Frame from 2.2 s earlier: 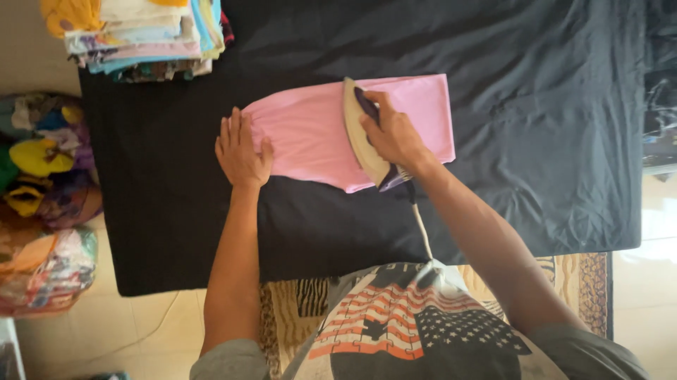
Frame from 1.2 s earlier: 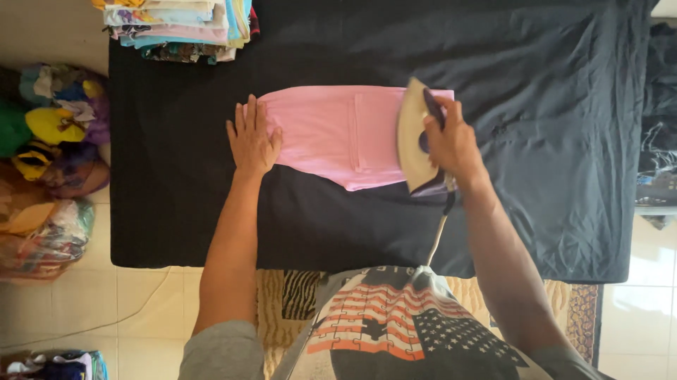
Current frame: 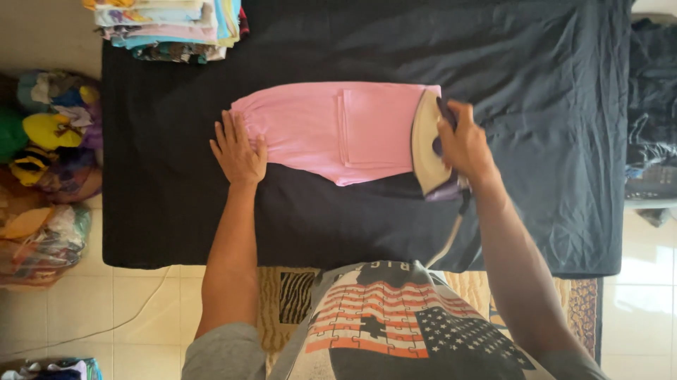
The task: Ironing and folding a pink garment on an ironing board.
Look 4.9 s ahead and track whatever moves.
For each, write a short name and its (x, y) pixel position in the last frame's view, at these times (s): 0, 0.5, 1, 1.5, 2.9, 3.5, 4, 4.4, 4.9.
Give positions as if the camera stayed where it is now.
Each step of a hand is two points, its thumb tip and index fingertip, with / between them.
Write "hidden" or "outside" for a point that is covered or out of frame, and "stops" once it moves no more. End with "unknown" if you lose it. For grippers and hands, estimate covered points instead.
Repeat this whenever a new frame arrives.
cream and purple clothes iron: (436, 146) (430, 143) (419, 140) (410, 142) (408, 137) (406, 149) (385, 143) (372, 156) (373, 155)
right hand: (436, 121)/(444, 102) (436, 119)/(443, 105) (425, 119)/(433, 104) (414, 122)/(421, 106) (409, 115)/(414, 99) (408, 133)/(413, 118) (389, 128)/(391, 107) (365, 138)/(366, 118) (368, 139)/(365, 123)

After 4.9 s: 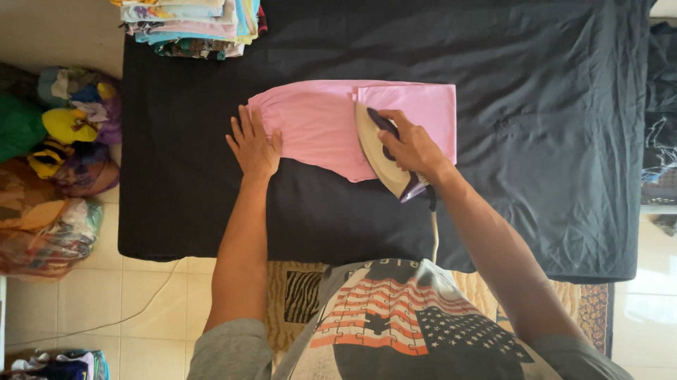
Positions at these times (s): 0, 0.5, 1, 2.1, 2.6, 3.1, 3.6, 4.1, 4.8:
cream and purple clothes iron: (386, 152) (383, 146) (410, 135) (500, 141) (526, 148) (523, 120) (537, 116) (553, 128) (553, 128)
right hand: (382, 136)/(379, 120) (383, 130)/(383, 113) (409, 113)/(414, 96) (515, 119)/(527, 104) (548, 127)/(560, 112) (536, 105)/(548, 79) (516, 103)/(525, 78) (465, 95)/(460, 91) (362, 165)/(365, 132)

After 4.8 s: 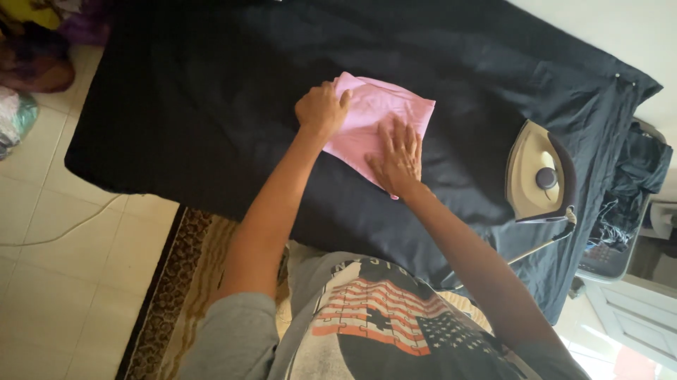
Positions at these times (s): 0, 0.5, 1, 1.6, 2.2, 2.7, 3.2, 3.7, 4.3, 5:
cream and purple clothes iron: (542, 174) (542, 174) (542, 174) (542, 174) (538, 177) (423, 152) (418, 150) (398, 142) (399, 106) (392, 118)
pink pants: (374, 127) (381, 132) (379, 132) (392, 135) (391, 133) (386, 130) (386, 130) (386, 130) (377, 137) (378, 140)
left hand: (347, 94)/(328, 97) (340, 85)/(333, 80) (436, 122)/(430, 115) (443, 112)/(434, 99) (342, 110)/(327, 107) (375, 127)/(376, 98) (371, 132)/(361, 97) (324, 161)/(303, 144) (333, 157)/(327, 162) (334, 157)/(328, 155)
right hand: (369, 158)/(382, 126) (367, 169)/(385, 136) (375, 178)/(407, 149) (389, 191)/(418, 149) (551, 163)/(547, 185) (428, 138)/(439, 146) (422, 143)/(431, 152) (404, 156)/(424, 150) (409, 102)/(425, 97) (398, 119)/(415, 111)

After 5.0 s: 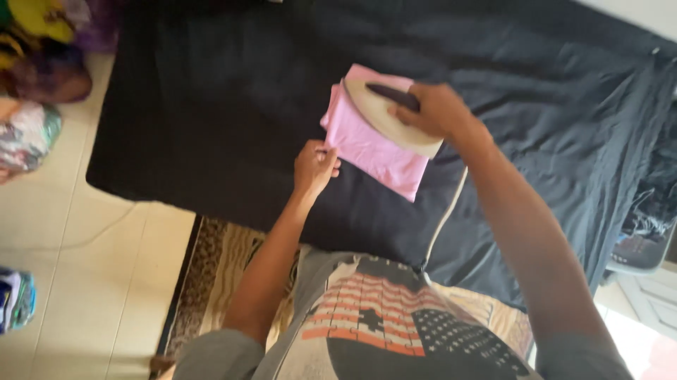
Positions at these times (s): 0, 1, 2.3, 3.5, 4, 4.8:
cream and purple clothes iron: (394, 110) (394, 165) (418, 175) (440, 163) (448, 173) (451, 145)
pink pants: (379, 133) (385, 122) (395, 126) (395, 126) (394, 129) (405, 134)
left hand: (336, 151)/(330, 149) (322, 145)/(323, 146) (354, 133)/(347, 100) (378, 117)/(379, 80) (462, 94)/(466, 94) (457, 82)/(452, 82)
right hand: (399, 111)/(417, 102) (384, 169)/(407, 162) (419, 160)/(420, 173) (456, 156)/(448, 169) (449, 175)/(444, 181) (455, 141)/(451, 153)

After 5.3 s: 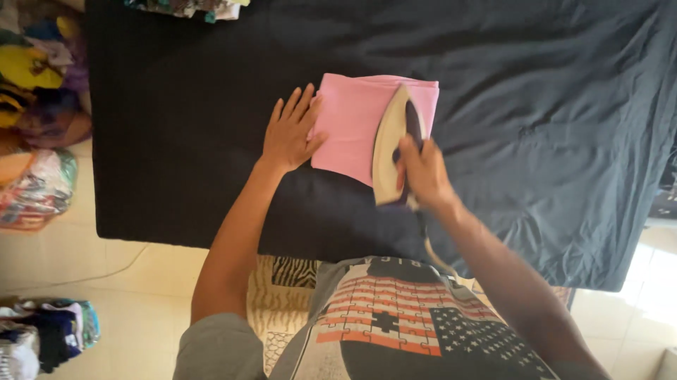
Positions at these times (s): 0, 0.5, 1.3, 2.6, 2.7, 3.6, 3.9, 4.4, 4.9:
cream and purple clothes iron: (400, 148) (359, 166) (329, 147) (312, 183) (311, 206) (628, 149) (630, 161) stops
pink pants: (370, 129) (370, 129) (370, 129) (370, 129) (370, 129) (372, 133) (368, 134) (364, 141) (452, 98)
left hand: (324, 132)/(319, 97) (327, 136)/(321, 100) (323, 126)/(322, 97) (255, 93)/(288, 82) (251, 91)/(289, 80) (312, 93)/(298, 85) (319, 97)/(304, 93) (319, 113)/(308, 104) (369, 101)/(375, 89)
right hand: (407, 135)/(400, 166) (383, 149)/(380, 179) (356, 119)/(355, 139) (327, 173)/(336, 184) (329, 195)/(342, 203) (587, 170)/(590, 161) (561, 186)/(585, 173) (415, 105)/(428, 96) (510, 118)/(518, 104)

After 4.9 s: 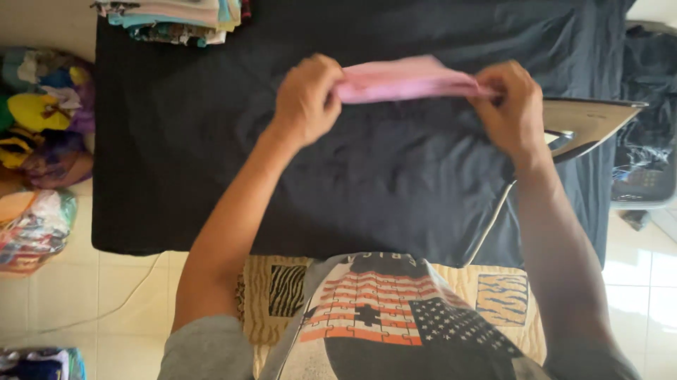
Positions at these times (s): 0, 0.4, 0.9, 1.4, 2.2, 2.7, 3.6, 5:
cream and purple clothes iron: (577, 127) (577, 127) (553, 99) (460, 143) (474, 119) (462, 120) (429, 134) (384, 145)
pink pants: (407, 82) (417, 126) stops
left hand: (337, 96)/(340, 83) (354, 174)/(364, 155) (367, 126)/(357, 131) (387, 123)/(378, 101) (418, 142)/(426, 108) (395, 154)/(393, 117) (382, 158)/(375, 116) (351, 145)/(338, 122)
right hand: (470, 100)/(474, 86) (481, 183)/(488, 173) (551, 114)/(554, 113) (462, 131)/(477, 143) (476, 121)/(487, 104) (467, 126)/(477, 102) (440, 121)/(440, 104) (403, 135)/(400, 116)

